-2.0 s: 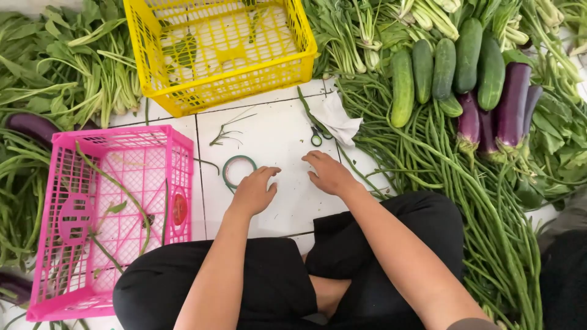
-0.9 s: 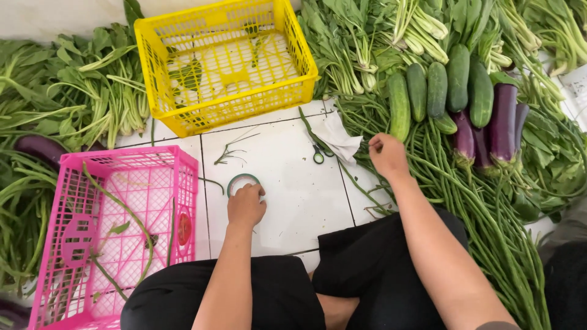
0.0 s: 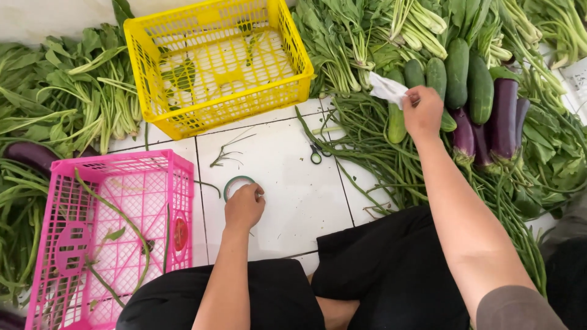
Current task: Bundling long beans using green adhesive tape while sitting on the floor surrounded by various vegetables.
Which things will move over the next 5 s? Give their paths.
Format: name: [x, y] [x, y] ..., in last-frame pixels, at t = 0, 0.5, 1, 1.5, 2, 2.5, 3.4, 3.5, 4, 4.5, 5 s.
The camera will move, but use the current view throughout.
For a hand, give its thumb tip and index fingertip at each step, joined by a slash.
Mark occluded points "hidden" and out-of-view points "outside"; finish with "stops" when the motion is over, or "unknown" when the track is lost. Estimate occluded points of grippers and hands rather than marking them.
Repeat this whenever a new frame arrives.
crumpled white tissue: [388, 89] [314, 102] [310, 109] stops
long bean with hooked tip: hidden hidden hidden [449, 173] [352, 188] [285, 192] [274, 211] stops
wavy light green long bean: hidden hidden hidden hidden hidden hidden hidden hidden [394, 164] [384, 141] [328, 132]
right hand: [406, 101]/[406, 99] [346, 122]/[340, 119] [374, 164]/[382, 156] [450, 176]/[452, 173] [330, 119]/[325, 121] [277, 169]/[278, 152] [326, 168]/[325, 171] [362, 155]/[364, 161] [392, 165]/[392, 163] [374, 140]/[376, 138] [325, 93]/[320, 97]

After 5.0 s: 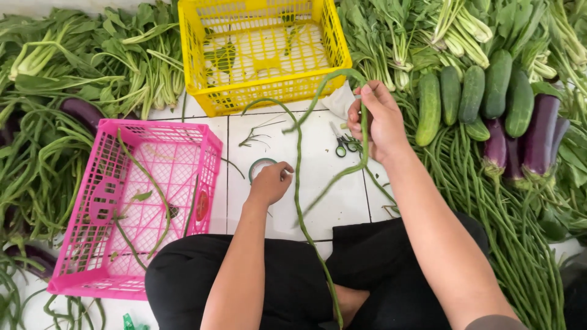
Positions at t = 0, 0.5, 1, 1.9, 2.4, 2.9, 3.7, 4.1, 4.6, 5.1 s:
wavy light green long bean: [364, 124] [334, 157] stops
curved dark green long bean: hidden hidden hidden hidden hidden hidden hidden [458, 163] [461, 134] [358, 124]
left hand: [287, 178]/[291, 173] [294, 185]/[295, 183] [305, 223]/[306, 215] [295, 187]/[295, 187] [295, 187]/[293, 188] [295, 186]/[294, 187] [298, 188]/[298, 189] [294, 189]/[295, 190] [296, 189]/[297, 189] [298, 188]/[299, 188]
right hand: [366, 87]/[361, 90] [335, 163]/[336, 164] [329, 159]/[334, 145] [399, 154]/[400, 151] [464, 167]/[484, 153] [464, 149]/[470, 146] [435, 173]/[440, 165] [450, 165]/[459, 153] [455, 129]/[449, 130] [347, 78]/[344, 77]

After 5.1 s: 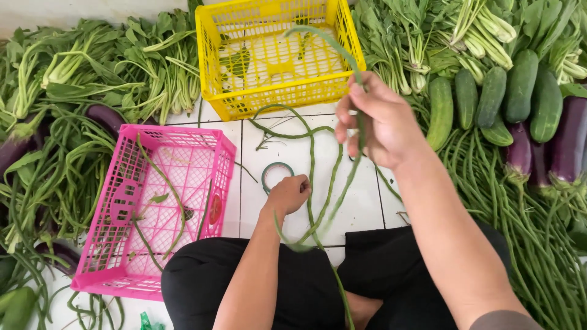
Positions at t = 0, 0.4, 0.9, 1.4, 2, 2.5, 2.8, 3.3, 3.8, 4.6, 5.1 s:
curved dark green long bean: [360, 133] [337, 169] [334, 187] [323, 194] [321, 207] stops
straight slender long bean: hidden hidden hidden hidden hidden hidden [483, 153] [417, 127] [366, 112] [390, 122] [379, 123]
left hand: [306, 192]/[307, 191] [305, 192]/[306, 192] [305, 193]/[305, 193] [304, 192]/[305, 192] [304, 192]/[305, 191] [304, 192]/[304, 192] [306, 191]/[306, 190] [341, 193]/[342, 176] [327, 172]/[332, 182] [276, 151]/[277, 142] [319, 229]/[321, 224]
right hand: [355, 83]/[351, 82] [330, 172]/[336, 164] [337, 198]/[344, 192] [324, 189]/[329, 197] [355, 159]/[356, 168] [463, 170]/[473, 173] [476, 153]/[483, 157] [410, 130]/[405, 134] [375, 94]/[374, 97] [471, 106]/[470, 103] [410, 81]/[409, 81]

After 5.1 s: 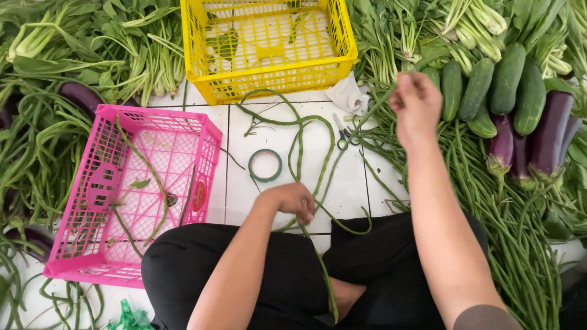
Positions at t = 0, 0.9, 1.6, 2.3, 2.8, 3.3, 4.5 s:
long bean with hooked tip: [299, 180] [299, 180] [294, 198] [294, 193] [304, 201] stops
wavy light green long bean: [331, 148] [331, 148] [323, 154] [309, 153] [334, 127] stops
curved dark green long bean: [317, 204] [317, 204] [307, 203] [300, 201] [309, 200] stops
straight slender long bean: [371, 112] [315, 155] [313, 158] [299, 152] [319, 135] stops
green adhesive tape roll: [265, 166] [265, 166] [265, 166] [265, 166] [264, 170] [316, 153] [340, 150]
left hand: [309, 220]/[311, 216] [300, 181]/[296, 177] [301, 188]/[295, 169] [290, 184]/[286, 166] [265, 187]/[271, 181] [321, 176]/[319, 164] [327, 177]/[334, 167]
right hand: [402, 73]/[401, 73] [327, 176]/[327, 173] [321, 178]/[323, 175] [309, 187]/[302, 169] [341, 158]/[337, 153] [334, 163]/[330, 139] [347, 149]/[346, 129]

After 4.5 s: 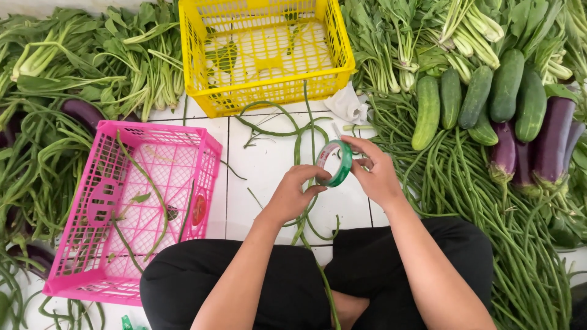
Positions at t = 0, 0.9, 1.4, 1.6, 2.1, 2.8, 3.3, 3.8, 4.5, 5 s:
green adhesive tape roll: [334, 163] [326, 163] [329, 163] [330, 163] [337, 170] [330, 165] [325, 177] [336, 169] [328, 177] [337, 171]
left hand: [324, 187]/[331, 177] [327, 179]/[326, 170] [331, 191]/[329, 161] [331, 191]/[329, 161] [336, 191]/[333, 167] [330, 190]/[329, 173] [329, 180]/[330, 172] [333, 192]/[332, 174] [332, 188]/[329, 176] [332, 194]/[333, 179]
right hand: [344, 158]/[342, 138] [330, 171]/[327, 145] [341, 156]/[334, 139] [348, 151]/[337, 138] [340, 161]/[333, 158] [338, 162]/[339, 140] [335, 162]/[330, 151] [342, 155]/[342, 146] [335, 162]/[330, 152] [344, 157]/[341, 147]

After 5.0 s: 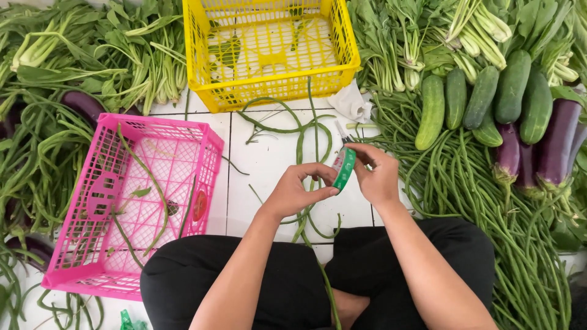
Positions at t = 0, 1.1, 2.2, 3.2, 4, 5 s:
green adhesive tape roll: [342, 170] [328, 153] [321, 159] stops
left hand: [335, 193]/[337, 178] [328, 177]/[329, 161] [326, 182]/[326, 172] [326, 186]/[330, 174] [325, 186]/[330, 174] [324, 181]/[329, 167]
right hand: [348, 156]/[346, 146] [330, 171]/[341, 142] [329, 174]/[337, 155] [339, 163]/[343, 153] [342, 160]/[343, 159] [342, 158]/[344, 158]

